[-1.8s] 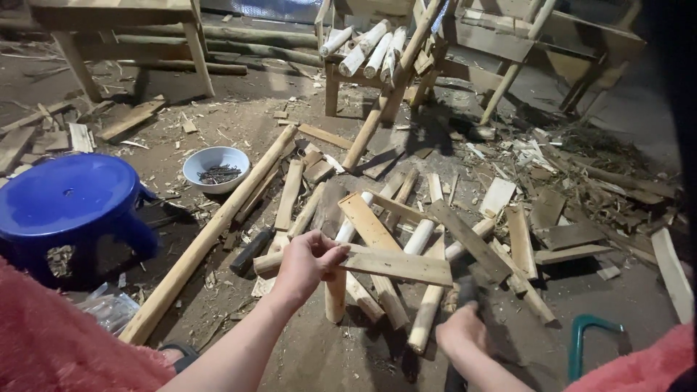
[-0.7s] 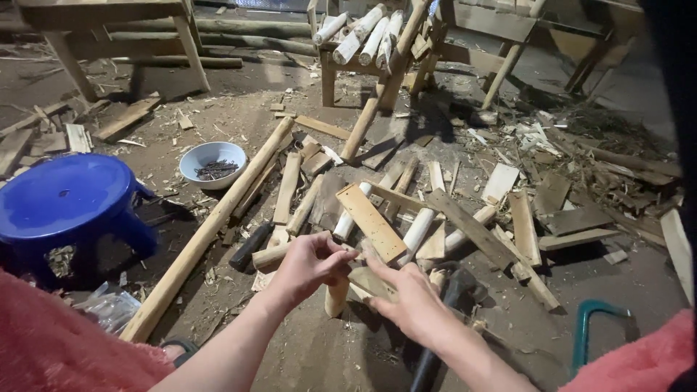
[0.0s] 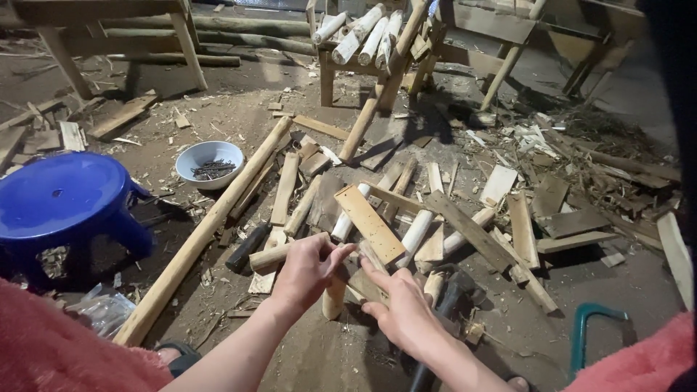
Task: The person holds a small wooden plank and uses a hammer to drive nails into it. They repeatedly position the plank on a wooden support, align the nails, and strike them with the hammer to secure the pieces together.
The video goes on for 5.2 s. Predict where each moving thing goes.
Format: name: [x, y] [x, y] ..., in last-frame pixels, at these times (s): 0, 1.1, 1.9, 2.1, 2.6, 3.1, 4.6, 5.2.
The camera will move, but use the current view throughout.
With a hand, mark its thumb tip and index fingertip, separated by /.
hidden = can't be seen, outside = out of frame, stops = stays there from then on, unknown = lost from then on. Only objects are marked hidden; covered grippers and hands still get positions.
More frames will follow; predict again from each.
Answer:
flat wooden plank with nails: [383, 292] [411, 251] [429, 257] [430, 258] [423, 261] [416, 265] [399, 295] [403, 296]
short round wooden peg: [333, 294] [354, 217] [344, 199] [335, 197] [360, 224] [355, 244] [342, 298] [343, 303]
left hand: [351, 249]/[333, 266] [367, 235]/[363, 209] [323, 187]/[333, 205] [329, 190]/[341, 206] [329, 197]/[331, 213] [347, 246]/[354, 267] [335, 294]/[343, 303] [337, 286]/[341, 308]
right hand: [370, 306]/[364, 261] [411, 219]/[397, 228] [404, 233]/[400, 221] [402, 233]/[400, 224] [397, 244]/[396, 239] [387, 250]/[383, 242] [378, 305]/[376, 250] [387, 313]/[378, 258]

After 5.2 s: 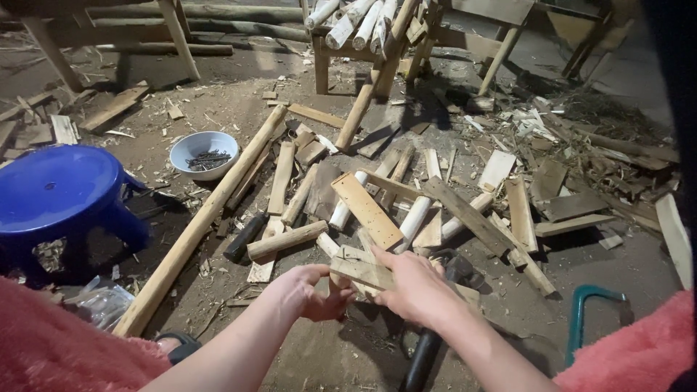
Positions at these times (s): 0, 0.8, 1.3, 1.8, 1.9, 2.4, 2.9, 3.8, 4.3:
flat wooden plank with nails: [399, 283] [408, 288] [408, 286] [407, 287] [407, 286] [408, 283] [406, 272] [407, 265] [414, 270]
black-handled claw hammer: [429, 340] [429, 340] [429, 340] [429, 340] [429, 340] [429, 340] [429, 340] [429, 340] [436, 326]
left hand: [334, 274]/[338, 296] [349, 268]/[352, 258] [362, 260]/[363, 254] [362, 257]/[354, 265] [363, 257]/[355, 265] [361, 254]/[355, 261] [358, 250]/[352, 262] [356, 243]/[354, 245] [361, 246]/[358, 250]
right hand: [382, 300]/[373, 246] [389, 305]/[378, 248] [385, 303]/[376, 249] [386, 301]/[378, 249] [387, 301]/[378, 248] [387, 296]/[378, 243] [388, 296]/[396, 232] [486, 222]/[495, 216] [442, 324]/[435, 337]

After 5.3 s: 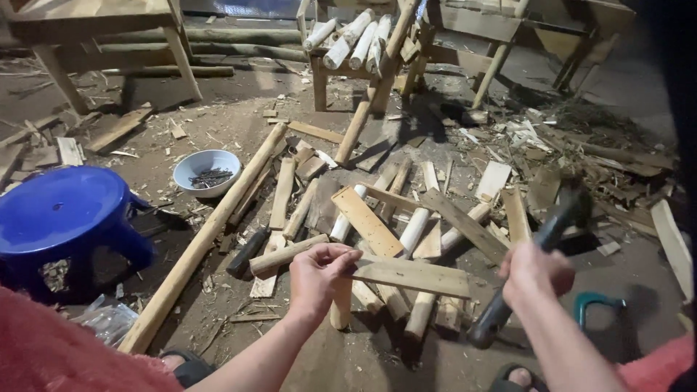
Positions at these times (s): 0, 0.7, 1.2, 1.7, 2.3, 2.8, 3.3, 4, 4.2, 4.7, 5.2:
flat wooden plank with nails: [411, 275] [387, 283] [405, 278] [407, 276] [404, 273] [411, 276] [400, 272] stops
black-handled claw hammer: [530, 264] [415, 282] [399, 288] [397, 283] [396, 280] [392, 291] [395, 281] [395, 283] [395, 290] [391, 282] [392, 288]
right hand: [510, 248]/[514, 244] [388, 268]/[398, 210] [375, 280]/[381, 214] [371, 275]/[378, 216] [370, 273]/[376, 211] [367, 282]/[371, 222] [369, 272]/[378, 210] [364, 274]/[369, 215] [367, 278]/[374, 220] [362, 276]/[366, 218] [365, 278]/[368, 221]

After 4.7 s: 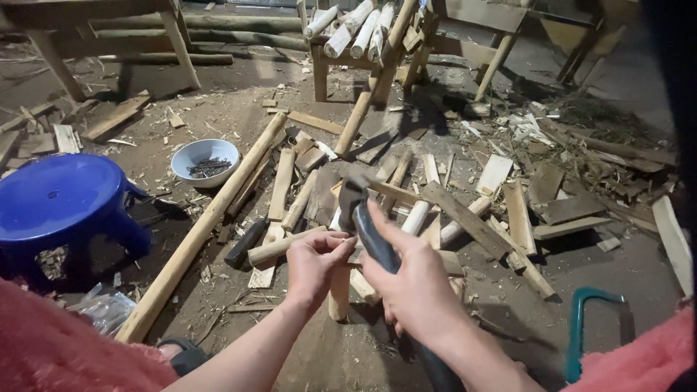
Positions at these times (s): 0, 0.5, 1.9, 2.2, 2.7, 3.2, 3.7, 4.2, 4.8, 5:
flat wooden plank with nails: [403, 261] [404, 264] [372, 264] [380, 269] [377, 286] [384, 314] [372, 320] [365, 320] [357, 294] [358, 297]
short round wooden peg: [339, 294] [340, 294] [333, 297] [336, 298] [336, 302] [335, 298] [332, 297] [334, 288] [328, 266] [331, 266]
black-handled claw hammer: [396, 272] [397, 278] [413, 284] [405, 287] [408, 285] [406, 302] [401, 301] [395, 301] [410, 287] [414, 285]
left hand: [352, 244]/[348, 256] [350, 249]/[349, 258] [353, 251]/[335, 261] [356, 252]/[339, 257] [362, 270]/[354, 265] [348, 258]/[351, 264] [343, 260]/[346, 260] [333, 254]/[345, 261] [314, 245]/[332, 236] [318, 247]/[334, 237]
right hand: [366, 267]/[371, 208] [369, 269]/[372, 211] [377, 254]/[392, 265] [373, 263]/[383, 269] [379, 263]/[387, 264] [371, 272]/[381, 283] [363, 269]/[373, 284] [365, 265]/[369, 278] [376, 252]/[378, 263] [374, 253]/[384, 261]

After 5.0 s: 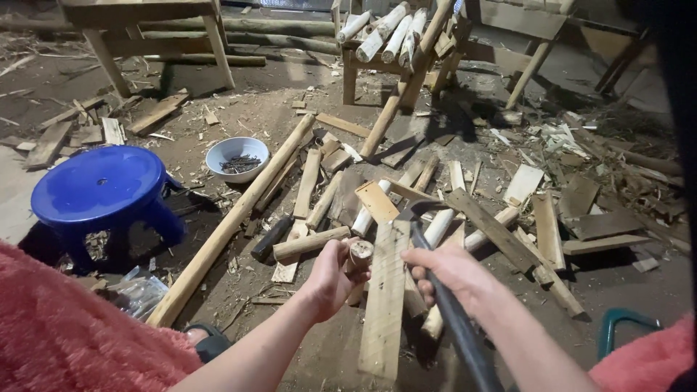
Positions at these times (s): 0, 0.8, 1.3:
flat wooden plank with nails: [384, 299] [375, 310] [377, 304]
black-handled claw hammer: [442, 292] [426, 305] [425, 304]
left hand: [347, 246]/[362, 238] [378, 268]/[378, 247] [372, 261]/[376, 247]
right hand: [404, 257]/[413, 265] [393, 269]/[398, 282] [397, 269]/[400, 274]

